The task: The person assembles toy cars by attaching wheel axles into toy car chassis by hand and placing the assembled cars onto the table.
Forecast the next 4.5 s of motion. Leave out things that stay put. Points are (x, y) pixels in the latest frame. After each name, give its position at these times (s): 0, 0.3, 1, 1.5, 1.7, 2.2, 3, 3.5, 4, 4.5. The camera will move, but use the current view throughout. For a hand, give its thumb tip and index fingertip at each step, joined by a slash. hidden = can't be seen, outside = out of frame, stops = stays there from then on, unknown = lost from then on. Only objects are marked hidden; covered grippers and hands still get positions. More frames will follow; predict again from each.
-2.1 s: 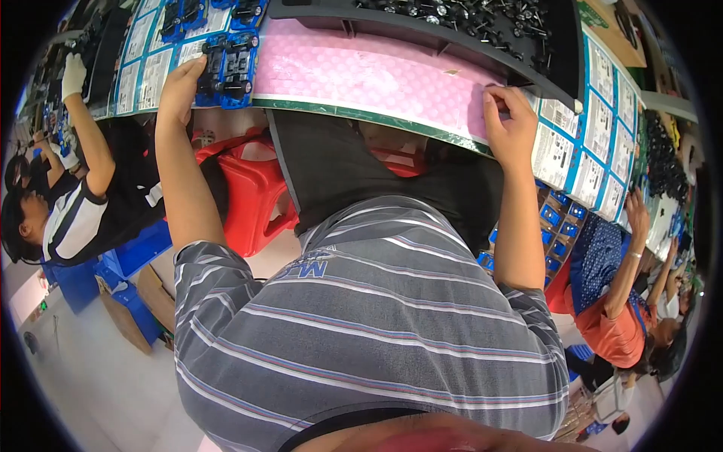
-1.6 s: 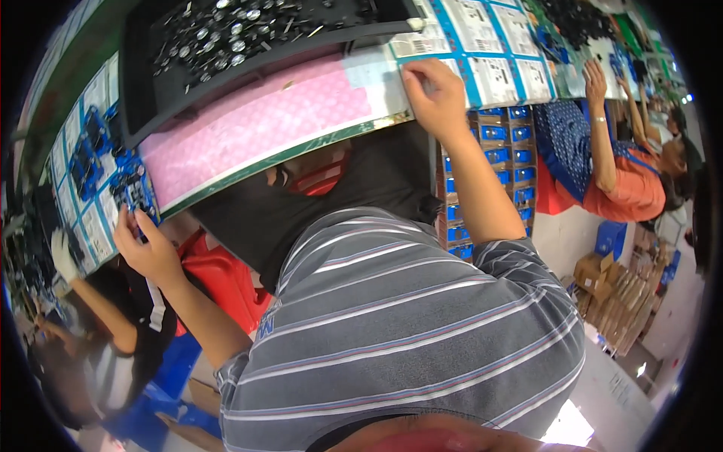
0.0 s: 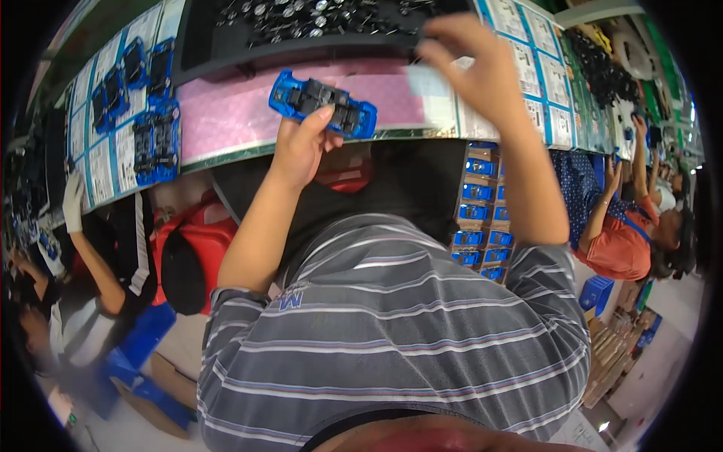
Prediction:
blue toy car chassis: (323, 105) (314, 104) (321, 108) (318, 106) (318, 106) (329, 102) (337, 102) stops
metal axle with black wheels: hidden hidden hidden (384, 109) (412, 98) (430, 105) (366, 108) (364, 109) hidden hidden
metal axle with black wheels: hidden hidden hidden hidden hidden hidden hidden hidden (322, 87) (315, 102)
left hand: (325, 108)/(335, 85) (320, 106)/(327, 81) (329, 115)/(338, 81) (330, 107)/(337, 84) (329, 107)/(337, 84) (344, 104)/(344, 89) (349, 103)/(346, 98) (345, 105)/(341, 84) (352, 106)/(352, 93) (353, 112)/(345, 91)
right hand: (430, 48)/(431, 24) (431, 6)/outside (374, 109)/(371, 101) (357, 123)/(358, 114) (398, 108)/(398, 81) (409, 113)/(416, 84) (351, 135)/(366, 79) (415, 8)/outside (331, 105)/(334, 78) (319, 122)/(319, 81)

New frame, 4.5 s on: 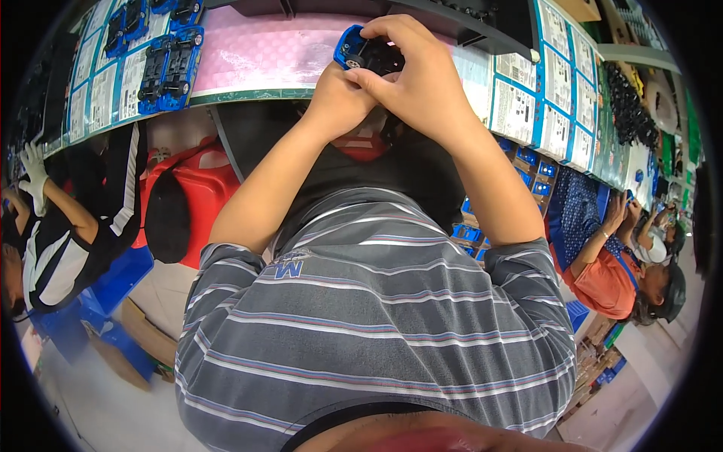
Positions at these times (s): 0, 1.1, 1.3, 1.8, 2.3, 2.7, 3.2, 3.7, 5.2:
blue toy car chassis: (378, 59) (190, 97) (98, 104) (131, 83) stops
blue toy car chassis: hidden hidden hidden hidden (596, 113) (581, 103) (370, 53) (378, 54) (385, 56)
metal axle with black wheels: hidden (216, 110) (109, 121) hidden hidden hidden hidden hidden hidden
metal axle with black wheels: (360, 53) (159, 81) (85, 90) hidden hidden hidden hidden hidden hidden
metal axle with black wheels: hidden hidden hidden hidden hidden hidden hidden outside (413, 70)
left hand: (393, 75)/(390, 52) (182, 95)/(168, 86) (87, 105)/(90, 101) (114, 84)/(118, 83) (132, 92)/(120, 84) (374, 96)/(364, 77) (386, 61)/(391, 57) (398, 66)/(398, 62) (403, 75)/(403, 66)
right hand: (360, 75)/(370, 34) (469, 70)/(472, 70) (454, 69)/(459, 69) (446, 65)/(450, 62) (592, 119)/(613, 119) (576, 123)/(582, 121) (502, 12)/outside outside (485, 17)/(493, 12)

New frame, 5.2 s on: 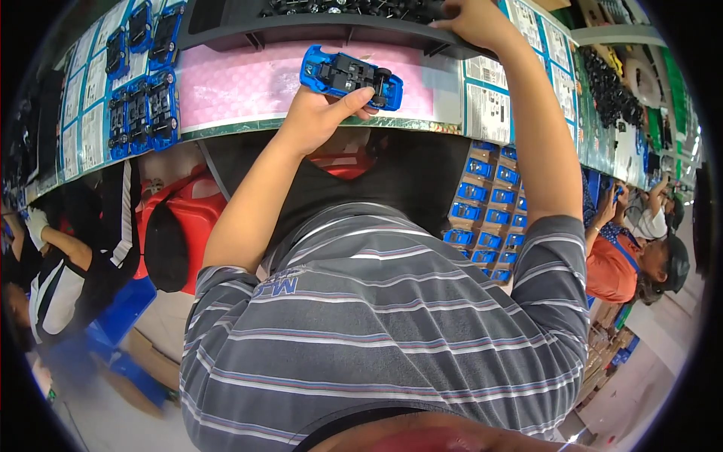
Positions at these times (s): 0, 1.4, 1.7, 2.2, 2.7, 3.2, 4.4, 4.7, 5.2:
blue toy car chassis: (351, 79) (353, 72) (334, 85) (100, 107) (121, 61) (126, 48) stops
blue toy car chassis: hidden hidden hidden hidden hidden hidden hidden (582, 104) (560, 94)
metal axle with black wheels: (381, 88) hidden (364, 98) (125, 108) hidden hidden hidden hidden hidden
metal axle with black wheels: (443, 11) (329, 66) (312, 75) (77, 104) hidden hidden hidden hidden hidden
left hand: (371, 95)/(371, 86) (369, 98)/(367, 81) (354, 100)/(351, 88) (87, 108)/(91, 96) (116, 46)/(117, 55) (152, 76)/(148, 64) (298, 84)/(297, 79) (296, 87)/(294, 82) (363, 105)/(359, 95)
right hand: (449, 24)/(456, 17) (338, 85)/(342, 39) (354, 84)/(359, 53) (428, 74)/(435, 79) (422, 80)/(428, 78) (476, 103)/(477, 103) (492, 104)/(500, 98) (577, 111)/(591, 109) (547, 105)/(562, 103)

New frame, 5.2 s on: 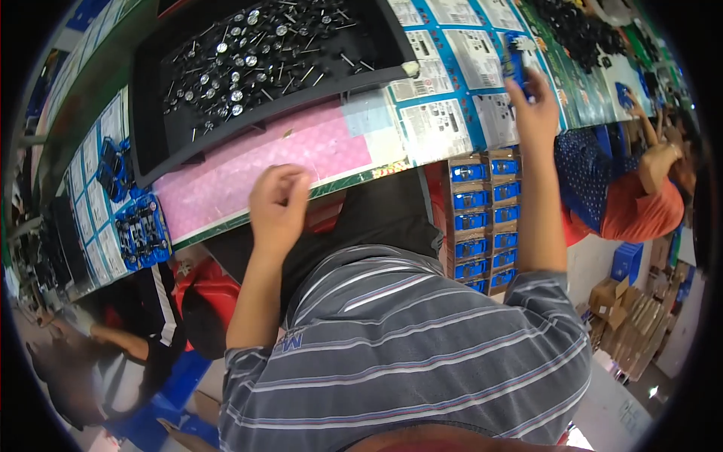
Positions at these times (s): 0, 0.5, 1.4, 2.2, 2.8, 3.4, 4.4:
blue toy car chassis: (516, 63) (285, 170) (265, 178) (274, 173) (275, 173) (265, 188) (253, 205)
metal axle with black wheels: hidden (354, 19) (317, 167) (323, 160) hidden hidden (303, 181)
metal axle with black wheels: hidden hidden hidden (342, 50) (270, 139) (272, 170) (249, 180)
left hand: (303, 180)/(299, 170) (308, 161)/(313, 152) (298, 159)/(306, 152) (301, 159)/(312, 149) (312, 163)/(320, 155) (316, 169)/(325, 168) (290, 190)/(294, 175)
right hand: (506, 83)/(524, 71) (361, 28)/(359, 17) (322, 142)/(314, 128) (344, 50)/(345, 45) (272, 169)/(261, 113) (282, 190)/(274, 142) (309, 209)/(296, 158)

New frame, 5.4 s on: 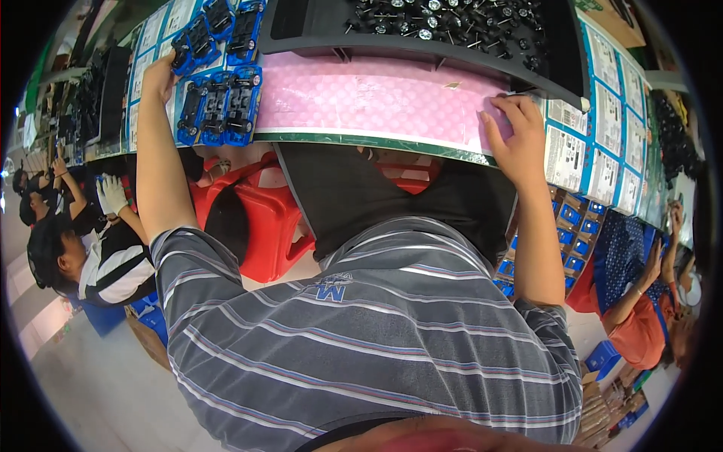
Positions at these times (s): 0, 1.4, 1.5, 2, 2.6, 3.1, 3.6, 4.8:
blue toy car chassis: hidden hidden hidden hidden hidden hidden (659, 180) (428, 95)
left hand: (175, 48)/(182, 51) (235, 50)/(217, 37) (293, 62)/(280, 42) (383, 90)/(383, 77) (390, 94)/(390, 83) (387, 90)/(384, 79) (396, 96)/(393, 85) (437, 100)/(435, 67)
right hand: (490, 116)/(499, 103) (481, 115)/(487, 105) (481, 116)/(485, 107) (479, 111)/(483, 103) (480, 113)/(484, 105) (490, 122)/(494, 113) (653, 170)/(664, 179) (545, 70)/(541, 57)

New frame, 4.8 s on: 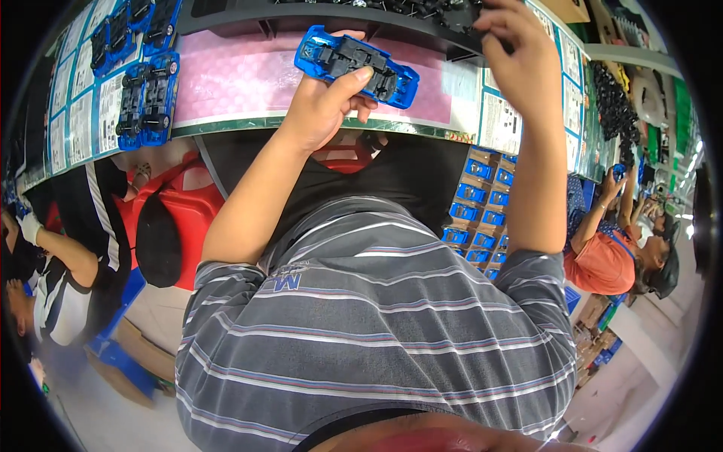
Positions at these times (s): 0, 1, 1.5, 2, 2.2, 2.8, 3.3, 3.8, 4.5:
blue toy car chassis: (356, 67) (364, 73) (367, 70) (362, 76) (365, 70) (136, 127) (85, 75) (85, 60) (66, 74)
metal axle with black wheels: hidden (393, 84) (397, 82) (305, 87) (266, 93) (166, 124) (91, 84) hidden hidden
metal axle with black wheels: hidden hidden (477, 15) (366, 43) (354, 59) (102, 127) (79, 64) hidden hidden
left hand: (367, 70)/(363, 37) (369, 79)/(358, 44) (378, 75)/(370, 44) (388, 87)/(382, 62) (386, 89)/(388, 76) (124, 133)/(132, 119) (78, 77)/(83, 76) (94, 58)/(81, 56) (296, 59)/(259, 15)
right hand: (485, 35)/(482, 23) (470, 33)/(476, 22) (473, 19)/(479, 15) (379, 68)/(388, 36) (352, 83)/(366, 35) (452, 76)/(453, 72) (444, 77)/(443, 71) (443, 80)/(444, 74) (444, 83)/(440, 71)

